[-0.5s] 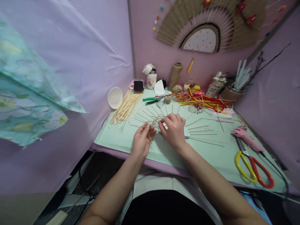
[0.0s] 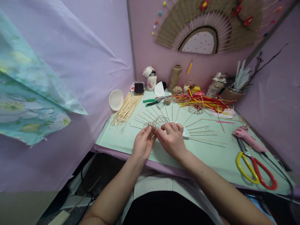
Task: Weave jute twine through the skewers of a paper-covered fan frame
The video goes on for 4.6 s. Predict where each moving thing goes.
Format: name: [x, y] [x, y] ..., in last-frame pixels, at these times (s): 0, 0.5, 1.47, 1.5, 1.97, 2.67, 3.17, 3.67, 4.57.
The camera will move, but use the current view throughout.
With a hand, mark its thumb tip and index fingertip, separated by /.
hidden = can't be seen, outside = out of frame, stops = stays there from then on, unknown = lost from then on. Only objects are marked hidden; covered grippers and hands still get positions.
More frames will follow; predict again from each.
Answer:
scissors with red and yellow handles: [249, 161] [249, 161] [251, 159] [251, 159] [261, 170] [181, 177] [168, 163] [170, 165] [239, 151]
loose length of jute twine: [156, 124] [156, 125] [155, 127] [156, 127] [156, 127] [152, 126] [152, 127] [151, 127] [153, 129]
left hand: [152, 126]/[151, 127] [155, 128]/[155, 128] [142, 119]/[143, 121] [143, 119]/[144, 121] [141, 119]/[142, 120] [136, 119]/[137, 121] [138, 124]/[139, 125] [137, 125]/[138, 125] [142, 125]/[142, 126]
right hand: [158, 130]/[159, 134] [157, 133]/[158, 135] [252, 160]/[255, 166] [254, 163]/[259, 170] [258, 174]/[268, 185] [181, 175]/[170, 187] [165, 154]/[157, 172] [168, 157]/[163, 173] [234, 147]/[237, 147]

